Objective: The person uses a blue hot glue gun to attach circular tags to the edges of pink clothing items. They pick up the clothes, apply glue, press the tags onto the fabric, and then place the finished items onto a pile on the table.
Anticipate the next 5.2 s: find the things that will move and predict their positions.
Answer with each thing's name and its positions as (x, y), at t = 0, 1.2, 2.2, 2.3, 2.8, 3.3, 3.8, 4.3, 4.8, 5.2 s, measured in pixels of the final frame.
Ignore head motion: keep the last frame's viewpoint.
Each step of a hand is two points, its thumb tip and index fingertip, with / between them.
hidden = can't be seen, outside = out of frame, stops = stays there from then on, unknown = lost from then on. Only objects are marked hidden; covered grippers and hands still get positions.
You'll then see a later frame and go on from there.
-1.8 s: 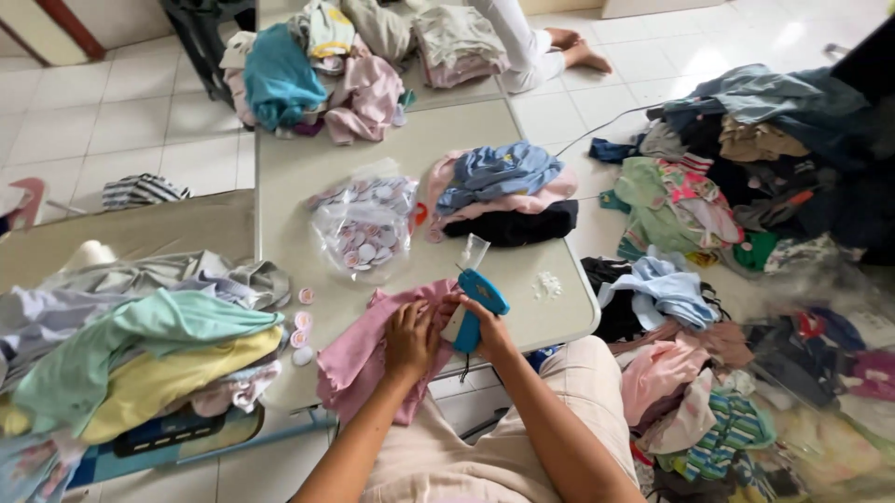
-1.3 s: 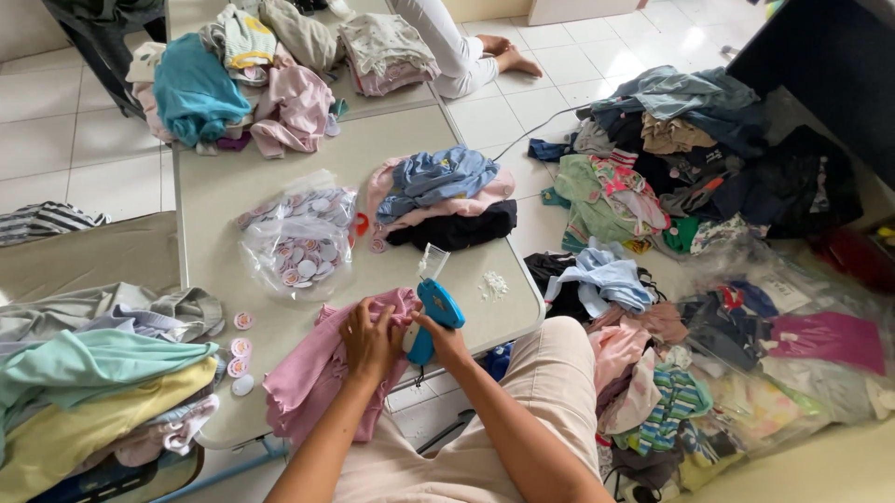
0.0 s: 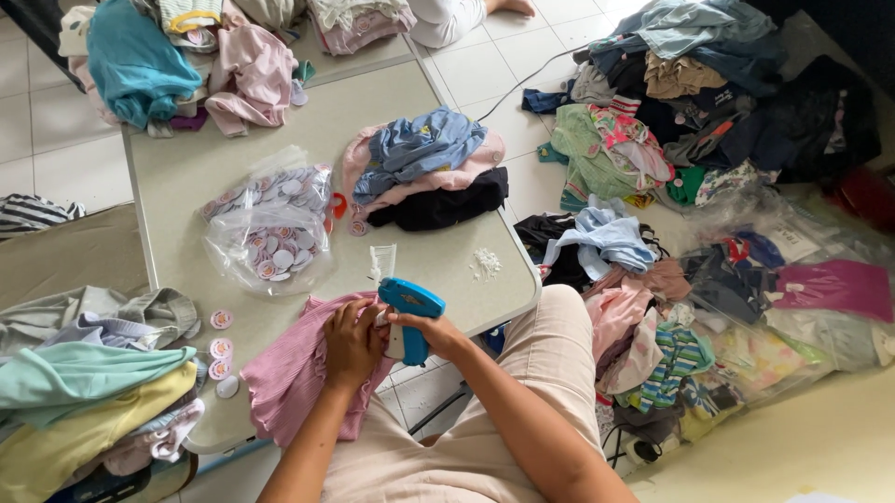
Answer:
left hand: (376, 327)/(386, 308) (382, 321)/(378, 316) (378, 328)/(375, 322) (379, 327)/(376, 323) (377, 323)/(375, 318) (378, 326)/(379, 319) (378, 325)/(379, 316) (377, 325)/(377, 319) stops

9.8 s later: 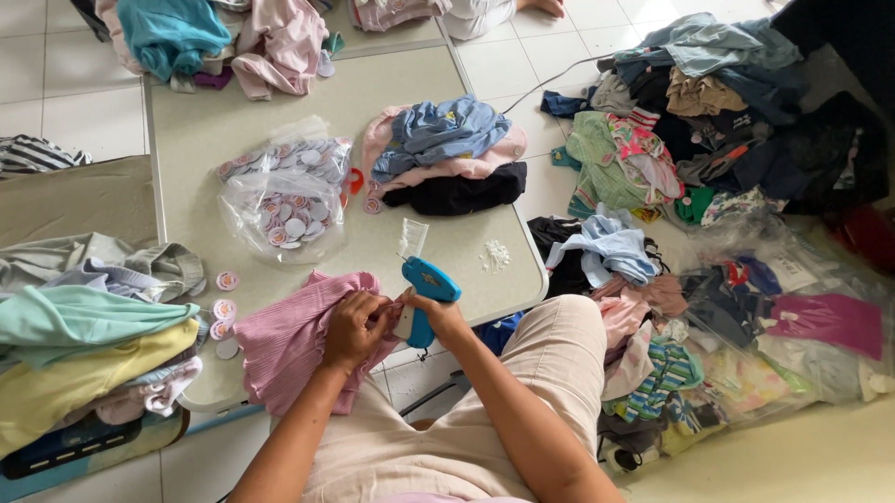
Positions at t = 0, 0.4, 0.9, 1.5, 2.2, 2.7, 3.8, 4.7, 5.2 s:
blue tagging gun: (429, 286) (429, 288) (433, 287) (468, 276) (494, 267) (499, 273) (502, 269) (420, 295) (423, 294)
right hand: (403, 301)/(407, 293) (402, 299)/(406, 290) (397, 299)/(405, 289) (443, 278)/(440, 282) (469, 265)/(469, 264) (475, 266)/(477, 264) (473, 263)/(480, 260) (391, 302)/(397, 298) (395, 301)/(402, 288)

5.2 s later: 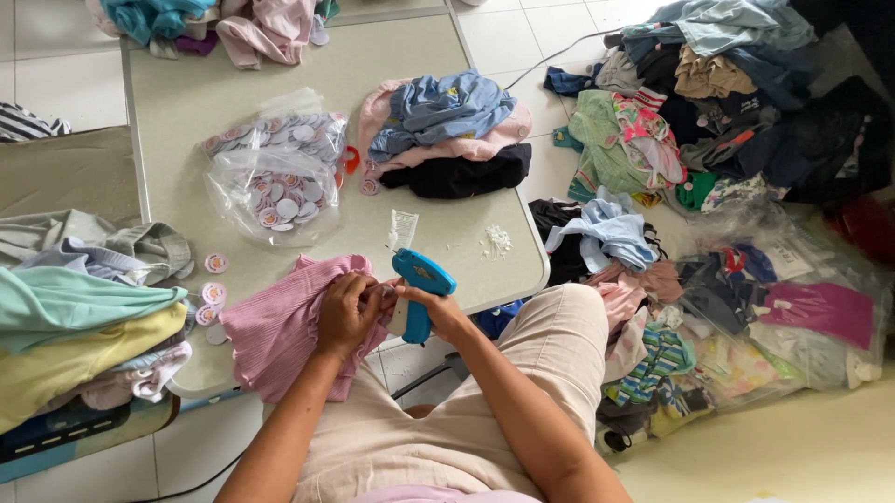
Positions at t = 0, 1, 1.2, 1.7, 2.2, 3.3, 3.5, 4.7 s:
left hand: (383, 288)/(376, 288) (367, 284)/(357, 276) (366, 284)/(369, 276) (368, 289)/(361, 278) (381, 292)/(360, 295) stops

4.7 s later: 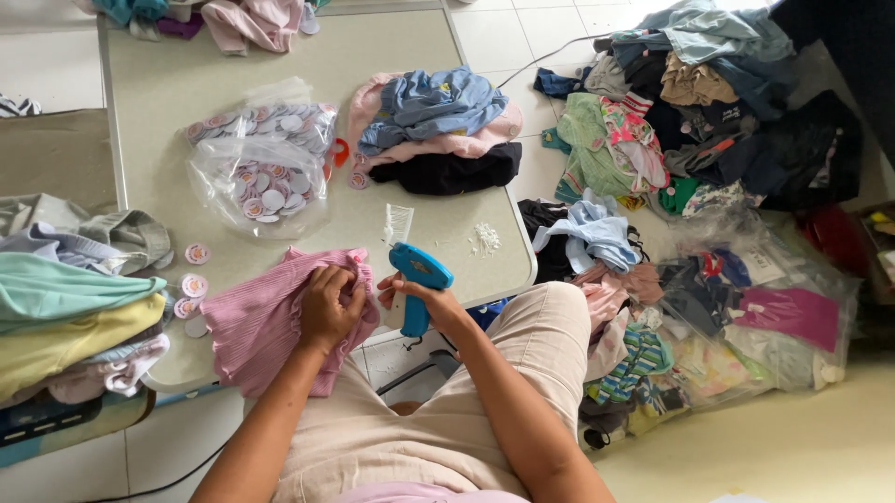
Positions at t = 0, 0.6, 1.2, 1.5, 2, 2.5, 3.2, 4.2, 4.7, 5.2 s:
blue tagging gun: (420, 275) (416, 272) (411, 271) (416, 268) (437, 256) (406, 276) (418, 269) (429, 250) (424, 247) (420, 252)
pink ribbed garment: (280, 321) (264, 328) (314, 324) (325, 319) (327, 333) (324, 343) (301, 307) (339, 289) (327, 294) (318, 311)
left hand: (362, 287)/(353, 287) (321, 278)/(319, 282) (311, 247)/(318, 242) (332, 253)/(339, 244) (339, 285)/(339, 273) (339, 290)/(338, 279) (251, 271)/(250, 258) (304, 304)/(297, 278) (298, 285)/(281, 270) (349, 259)/(349, 250)
right hand: (395, 282)/(392, 286) (392, 279)/(390, 281) (391, 276)/(388, 279) (405, 274)/(397, 277) (406, 264)/(413, 253) (384, 293)/(386, 279) (396, 277)/(397, 265) (408, 261)/(408, 248) (398, 253)/(404, 245) (405, 250)/(399, 255)

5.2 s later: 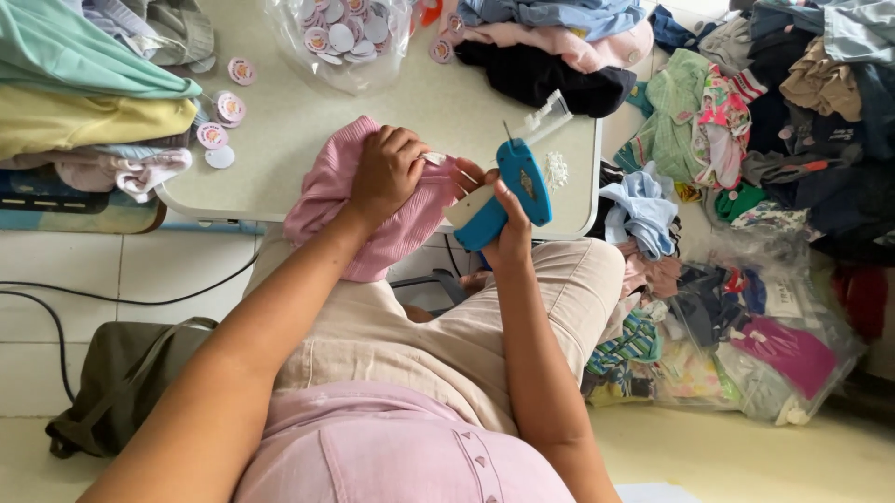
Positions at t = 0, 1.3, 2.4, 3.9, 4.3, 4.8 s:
blue tagging gun: (516, 190) (459, 202) (488, 198) (476, 193) (480, 185) (491, 183)
pink ribbed garment: (378, 207) (371, 222) (379, 225) (378, 220) (381, 217) (387, 217)
left hand: (421, 163)/(426, 153) (399, 166)/(398, 157) (415, 187)/(411, 175) (406, 174)/(412, 178) (409, 173)/(405, 178) (404, 173)/(411, 169)
right hand: (502, 182)/(491, 183) (426, 208)/(430, 194) (459, 188)/(455, 176) (455, 202)/(439, 157) (461, 188)/(452, 179) (470, 183)/(461, 177)

